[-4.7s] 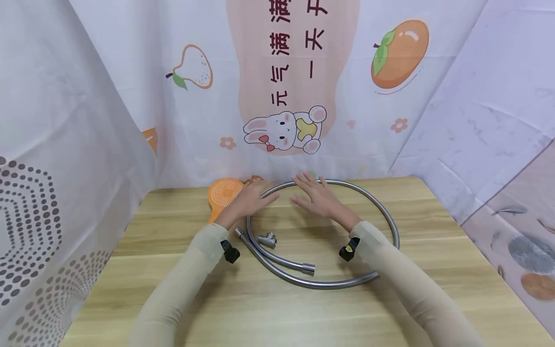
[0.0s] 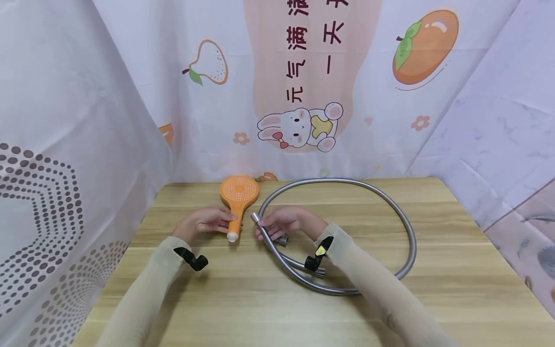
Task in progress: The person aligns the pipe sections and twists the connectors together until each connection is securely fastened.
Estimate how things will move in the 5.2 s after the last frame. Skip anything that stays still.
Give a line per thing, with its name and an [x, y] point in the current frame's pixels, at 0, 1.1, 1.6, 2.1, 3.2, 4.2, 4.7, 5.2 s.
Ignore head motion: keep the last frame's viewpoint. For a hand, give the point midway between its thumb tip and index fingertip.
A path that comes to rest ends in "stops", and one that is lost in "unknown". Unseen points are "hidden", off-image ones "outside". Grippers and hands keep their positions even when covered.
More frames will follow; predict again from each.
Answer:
orange shower head: [238, 200] [251, 121] [243, 105] [245, 108] [239, 110] [246, 109] stops
left hand: [231, 220] [252, 152] [254, 137] [260, 138] stops
right hand: [254, 228] [273, 183] [282, 183] stops

